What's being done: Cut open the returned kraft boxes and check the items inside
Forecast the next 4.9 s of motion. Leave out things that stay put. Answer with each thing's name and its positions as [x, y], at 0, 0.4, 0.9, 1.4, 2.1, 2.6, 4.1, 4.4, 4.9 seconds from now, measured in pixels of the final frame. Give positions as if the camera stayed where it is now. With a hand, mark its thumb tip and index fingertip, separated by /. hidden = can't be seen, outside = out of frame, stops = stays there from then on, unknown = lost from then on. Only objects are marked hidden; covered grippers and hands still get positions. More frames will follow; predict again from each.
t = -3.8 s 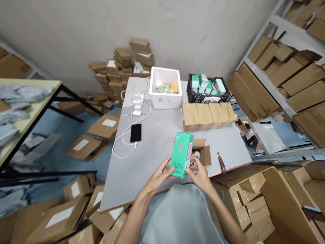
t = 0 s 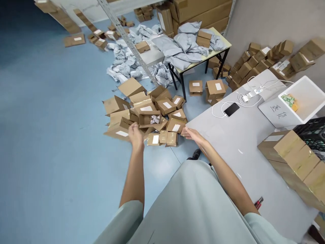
open kraft box with crumpled paper: [150, 120] [169, 124] hidden hidden hidden hidden hidden hidden hidden
taped kraft box with white label: [316, 184] [316, 184] [316, 184] [316, 184] [321, 192] [316, 221] [240, 154] [239, 157] [239, 153]
left hand: [142, 124]/[144, 124] [207, 134]/[205, 135] [245, 168]/[238, 164] [284, 188]/[272, 181] [305, 211]/[294, 206] [307, 194]/[294, 189] [230, 150]/[230, 141] [232, 148]/[231, 144] [229, 151]/[227, 144]
right hand: [184, 126]/[181, 129] [224, 151]/[219, 151] [264, 208]/[257, 201] [312, 213]/[302, 207] [320, 194]/[323, 205] [312, 231]/outside [246, 171]/[249, 168] [252, 170]/[249, 169] [248, 170]/[246, 168]

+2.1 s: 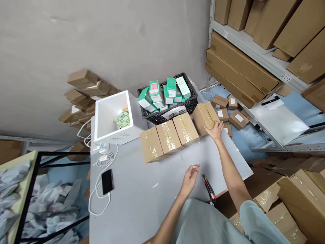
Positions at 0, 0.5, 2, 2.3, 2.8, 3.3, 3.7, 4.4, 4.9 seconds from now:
taped kraft box with white label: [206, 118] [216, 149] [142, 210] [147, 211] [151, 198] [147, 202] [150, 210] [155, 204] [151, 206]
left hand: [200, 169]/[198, 171] [175, 175]/[176, 176] [129, 232]/[127, 217] [129, 226]/[133, 214] [141, 219]/[140, 209] [135, 226]/[135, 217] [131, 223]/[134, 219] [136, 226]/[139, 219] [137, 222]/[139, 216]
right hand: [203, 126]/[215, 121] [218, 166]/[233, 156] [157, 218]/[164, 199] [158, 207]/[167, 196] [163, 204]/[172, 190] [163, 208]/[170, 195] [164, 200]/[170, 194] [174, 202]/[178, 193] [163, 204]/[171, 197]

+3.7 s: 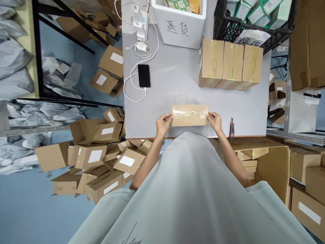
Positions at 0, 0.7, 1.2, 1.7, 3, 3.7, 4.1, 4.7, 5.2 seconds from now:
left hand: [173, 115]/[172, 115] [171, 121]/[170, 119] [175, 118]/[173, 116] [174, 115]/[173, 116] [174, 114]/[173, 115] [174, 114]/[172, 115] [174, 115]/[172, 116] [179, 115]/[179, 110] [189, 115]/[188, 106]
right hand: [205, 114]/[206, 114] [208, 121]/[207, 118] [206, 115]/[205, 116] [204, 114]/[204, 118] [204, 115]/[205, 121] [205, 115]/[205, 120] [205, 116]/[205, 122] [208, 114]/[207, 120] [197, 123]/[202, 115]

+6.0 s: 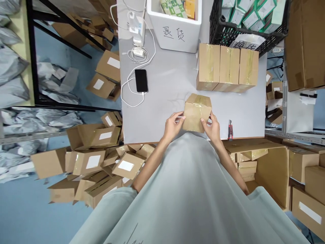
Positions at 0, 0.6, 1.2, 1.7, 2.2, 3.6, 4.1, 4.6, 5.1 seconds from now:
taped kraft box with white label: [197, 113] [190, 113] [199, 113] [180, 115] [192, 114] [190, 114] [190, 114] [191, 118] [192, 118]
left hand: [185, 116]/[184, 112] [174, 112]/[177, 111] [185, 117]/[183, 115] [163, 121]/[162, 117] [183, 118]/[178, 112] [179, 120]/[176, 113] [167, 112]/[171, 113] [176, 125]/[173, 126] [182, 123]/[176, 111]
right hand: [201, 118]/[208, 107] [198, 113]/[198, 108] [215, 118]/[215, 112] [195, 119]/[195, 116] [210, 116]/[210, 116] [207, 115]/[205, 113] [213, 115]/[208, 118] [213, 120]/[212, 120] [228, 130]/[231, 129]

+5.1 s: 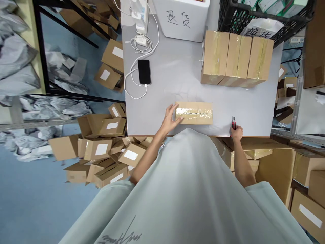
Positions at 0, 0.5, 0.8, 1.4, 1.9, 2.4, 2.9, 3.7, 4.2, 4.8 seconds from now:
row of three taped kraft boxes: [237, 59] [237, 59] [237, 59] [240, 59] [252, 63] [250, 55] stops
red and black utility knife: [234, 125] [228, 125] [226, 128] [229, 126] [229, 126] [229, 126] [226, 122] [188, 114] [187, 113] [182, 113]
left hand: [183, 118]/[178, 105] [184, 120]/[179, 105] [183, 111]/[179, 101] [211, 67]/[205, 62] [228, 68]/[221, 64] [191, 95]/[185, 89] [180, 112]/[174, 101] [180, 119]/[181, 106] [181, 119]/[182, 105] [178, 118]/[178, 105]
right hand: [231, 128]/[234, 127] [226, 127]/[228, 127] [226, 122]/[230, 123] [256, 76]/[255, 79] [269, 77]/[266, 80] [231, 115]/[235, 116] [225, 120]/[227, 120] [192, 116]/[192, 112] [187, 115]/[186, 113] [181, 114]/[179, 114]

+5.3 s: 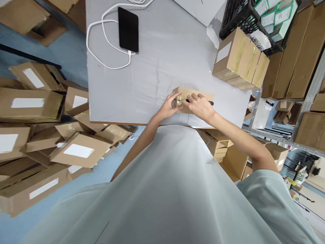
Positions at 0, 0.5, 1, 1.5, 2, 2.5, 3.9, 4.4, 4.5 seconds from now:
taped kraft box with white label: [192, 101] [193, 101] [193, 102] [184, 102] [184, 103] [201, 106] [206, 106] stops
red and black utility knife: [196, 102] [210, 103] [229, 106] [226, 107] [218, 109] [226, 110] [203, 113] [201, 114] [201, 115]
left hand: [184, 107]/[181, 93] [183, 107]/[180, 92] [187, 107]/[181, 92] [176, 105]/[168, 91] [169, 107]/[162, 95] [192, 101]/[188, 98] [198, 101]/[197, 96] stops
right hand: [188, 103]/[185, 103] [202, 104]/[198, 104] [225, 107]/[218, 107] [222, 108]/[221, 107] [212, 104]/[211, 104] [220, 106]/[220, 106] [203, 118]/[199, 108] [202, 119]/[198, 110] [201, 119]/[197, 110]

